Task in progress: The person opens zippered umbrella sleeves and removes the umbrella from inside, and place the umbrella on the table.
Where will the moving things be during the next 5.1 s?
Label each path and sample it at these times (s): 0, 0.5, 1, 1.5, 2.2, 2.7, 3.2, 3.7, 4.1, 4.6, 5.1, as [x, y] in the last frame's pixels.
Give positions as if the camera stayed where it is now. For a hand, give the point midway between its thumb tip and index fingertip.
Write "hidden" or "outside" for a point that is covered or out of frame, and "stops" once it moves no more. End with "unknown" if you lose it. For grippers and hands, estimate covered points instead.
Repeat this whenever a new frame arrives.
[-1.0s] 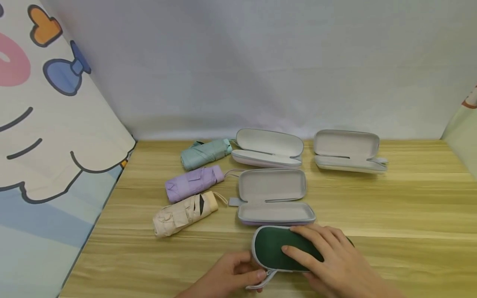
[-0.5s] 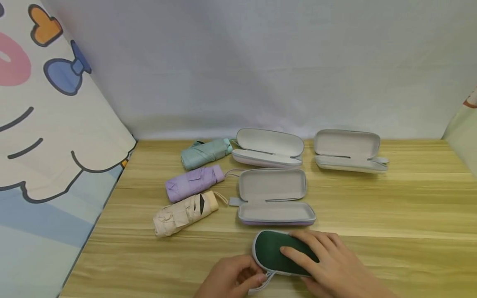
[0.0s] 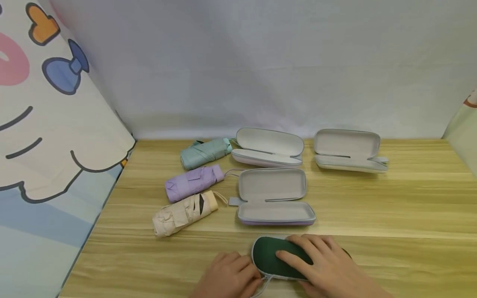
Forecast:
dark green zippered umbrella case: [300, 260] [301, 263] [301, 267] [299, 270] [294, 271] [294, 271] [286, 277] [282, 279] [281, 278] [280, 280] [278, 280]
left hand: [255, 271] [252, 274] [246, 273] [239, 267] [236, 259] [237, 252] [237, 250] [242, 251] [247, 252] [254, 251] [257, 253]
right hand: [277, 257] [275, 260] [273, 268] [270, 279] [265, 278] [265, 280] [258, 288] [253, 290] [252, 290] [252, 283] [251, 282]

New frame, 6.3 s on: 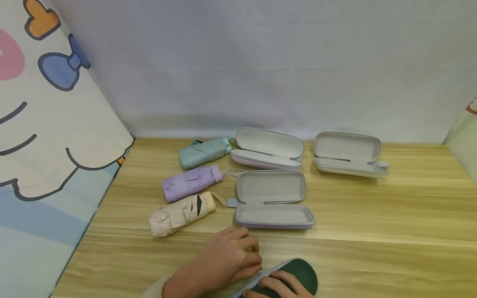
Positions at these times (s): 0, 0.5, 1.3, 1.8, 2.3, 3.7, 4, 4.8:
dark green zippered umbrella case: [276, 286] [277, 286] [283, 281] [281, 280] [280, 277] [282, 275] stops
left hand: [256, 260] [252, 266] [258, 277] [259, 282] [260, 286] [251, 275] [245, 271] [235, 262]
right hand: [243, 293] outside [266, 294] [263, 294] [274, 285] [273, 276] stops

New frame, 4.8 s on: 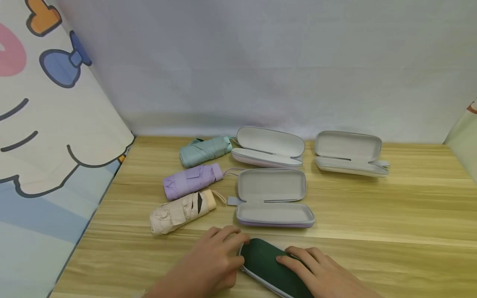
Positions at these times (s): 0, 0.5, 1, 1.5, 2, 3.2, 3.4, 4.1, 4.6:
left hand: [236, 260] [234, 253] [233, 252] [235, 253] [243, 252] [261, 251] [266, 251] [279, 251] [281, 248]
right hand: [276, 275] [277, 278] [277, 281] [276, 283] [274, 286] stops

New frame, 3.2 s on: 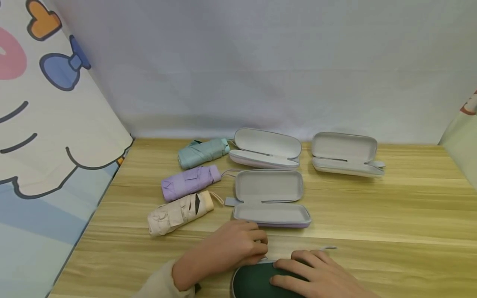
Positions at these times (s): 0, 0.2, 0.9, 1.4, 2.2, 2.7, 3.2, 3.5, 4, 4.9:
dark green zippered umbrella case: [284, 280] [284, 280] [284, 280] [285, 280] [285, 280] [284, 280] [282, 280] [281, 280] [270, 287] [273, 285]
left hand: [259, 252] [263, 252] [276, 251] [278, 248] [284, 248] [271, 251] [258, 264] [261, 273] [250, 279] [248, 276]
right hand: [272, 288] [273, 288] [273, 287] [273, 287] [272, 286] [273, 287] [276, 280] [275, 277] [266, 283] [276, 278]

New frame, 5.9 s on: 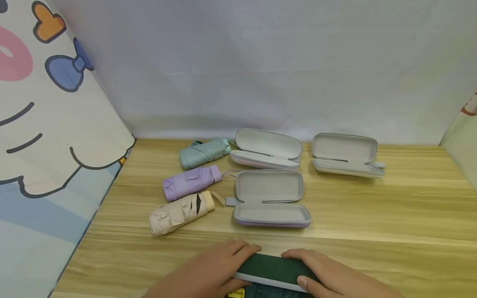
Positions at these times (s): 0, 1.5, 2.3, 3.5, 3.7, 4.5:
dark green zippered umbrella case: [276, 277] [275, 269] [275, 270] [305, 270] [317, 266] [362, 235]
dark green folded umbrella: [268, 292] [270, 288] [269, 289] [220, 249] [210, 243] [208, 247]
left hand: [254, 260] [265, 279] [266, 273] [215, 243] [208, 237] [207, 242]
right hand: [284, 259] [291, 240] [291, 240] [316, 232] [327, 228] [375, 202]

